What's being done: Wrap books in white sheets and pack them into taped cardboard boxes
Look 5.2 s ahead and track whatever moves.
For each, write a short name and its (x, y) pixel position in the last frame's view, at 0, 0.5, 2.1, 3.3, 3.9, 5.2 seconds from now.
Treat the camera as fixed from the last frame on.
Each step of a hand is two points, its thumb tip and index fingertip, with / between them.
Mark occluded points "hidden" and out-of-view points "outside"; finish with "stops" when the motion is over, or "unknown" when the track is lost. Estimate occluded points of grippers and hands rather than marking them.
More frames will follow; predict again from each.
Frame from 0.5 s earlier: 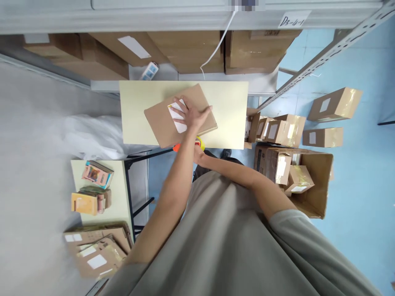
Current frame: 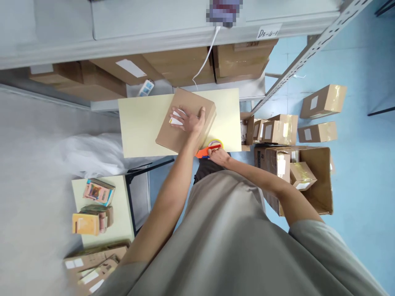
cardboard box with white label: (185, 123) (181, 120) (177, 112) (173, 111) (153, 114) (167, 115)
orange and blue tape dispenser: (209, 150) (203, 148) hidden (211, 106) outside (142, 0)
left hand: (203, 108)/(198, 109) (215, 117)/(197, 104) (203, 127)/(193, 114) (199, 120)/(196, 107) (133, 35)/outside (172, 93)/(169, 86)
right hand: (209, 158)/(211, 152) (200, 163)/(200, 157) unknown

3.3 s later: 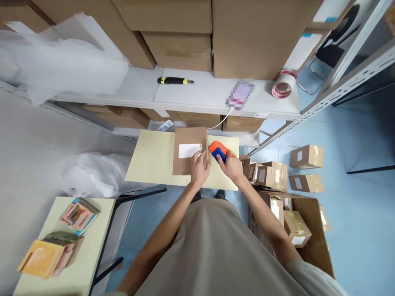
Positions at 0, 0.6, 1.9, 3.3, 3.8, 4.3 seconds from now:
cardboard box with white label: (190, 150) (179, 153) (183, 152) (164, 156) (163, 159) (172, 159)
orange and blue tape dispenser: (218, 151) (189, 86) (190, 94) stops
left hand: (208, 160)/(207, 150) (183, 110)/(186, 89) (190, 136)/(188, 131) (154, 153)/(158, 158) (156, 158)/(155, 164) (164, 163)/(167, 162)
right hand: (218, 155)/(226, 155) (189, 97)/(194, 94) (193, 170)/(197, 172) (196, 159)/(197, 167) (194, 162)/(196, 169) (201, 168)/(204, 176)

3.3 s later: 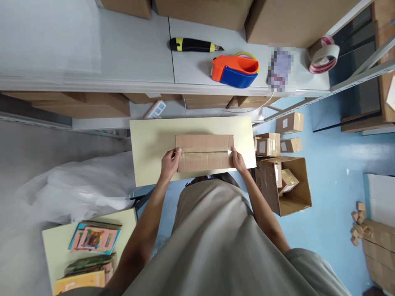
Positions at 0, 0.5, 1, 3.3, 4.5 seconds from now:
cardboard box with white label: (205, 153) (206, 155) (216, 153) (308, 176) (298, 172)
left hand: (179, 149)/(180, 153) (184, 155)/(182, 161) (194, 158)/(193, 156) (309, 183)/(309, 186) (210, 234)/(209, 222)
right hand: (232, 148)/(227, 155) (231, 151)/(225, 156) (243, 157)/(241, 162) unknown

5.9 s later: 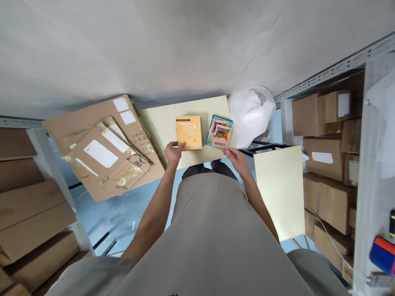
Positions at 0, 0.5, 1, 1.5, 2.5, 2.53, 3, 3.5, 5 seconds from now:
thin yellow book: (189, 132) (192, 129) (238, 172) (297, 199) (312, 210) (314, 213) (312, 212) (316, 208) (310, 220)
left hand: (184, 142)/(179, 143) (181, 132)/(182, 131) (240, 165)/(240, 167) (296, 197)/(287, 189) (308, 208)/(305, 197) (309, 207)/(303, 195) (317, 213)/(301, 206) (309, 217)/(306, 213) (311, 213)/(305, 210)
right hand: (225, 150)/(222, 149) (214, 151)/(213, 148) (246, 174)/(242, 169) (301, 210)/(293, 204) (317, 216)/(304, 212) (318, 218)/(305, 212) (317, 219)/(305, 209) (315, 215)/(303, 207) (320, 231)/(313, 224)

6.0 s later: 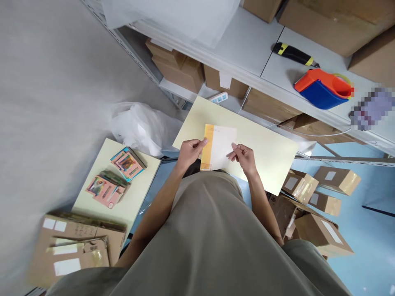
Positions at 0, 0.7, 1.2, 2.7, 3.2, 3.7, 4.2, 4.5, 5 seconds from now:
thin yellow book: (218, 148) (209, 132) (202, 117) stops
white wrapping sheet: hidden hidden hidden (198, 54) (213, 115) (227, 144) (235, 150) stops
left hand: (210, 139)/(200, 153) (193, 127)/(193, 123) (182, 113)/(184, 109) (173, 70)/(176, 52) (179, 96)/(178, 99) (203, 134)/(201, 136) (211, 143)/(211, 143) (218, 146)/(217, 137) (220, 152)/(225, 147)
right hand: (233, 143)/(233, 155) (215, 132)/(215, 132) (206, 119)/(207, 118) (204, 62)/(210, 79) (227, 129)/(228, 136) (249, 153)/(249, 158) (257, 161)/(256, 163) (254, 160)/(260, 157) (244, 165)/(248, 159)

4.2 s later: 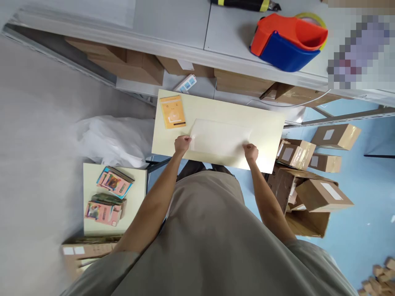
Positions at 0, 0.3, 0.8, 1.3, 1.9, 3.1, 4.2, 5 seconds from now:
thin yellow book: (173, 111) (173, 111) (173, 111) (173, 111) (168, 113) (236, 140) (236, 140) (238, 137)
white wrapping sheet: (220, 138) (221, 139) (221, 141) (222, 141) (221, 140) (221, 140) (221, 136) (241, 138)
left hand: (191, 139)/(191, 139) (198, 141)/(195, 131) (202, 147)/(207, 139) (167, 128)/(170, 127) (165, 120)/(164, 123) (219, 145)/(222, 143) (210, 138)/(207, 134) (250, 147)/(249, 144)
right hand: (244, 145)/(244, 146) (240, 145)/(246, 140) (232, 153)/(235, 144) (196, 135)/(200, 125) (173, 129)/(177, 125) (243, 146)/(242, 146) (243, 147)/(243, 146) unknown

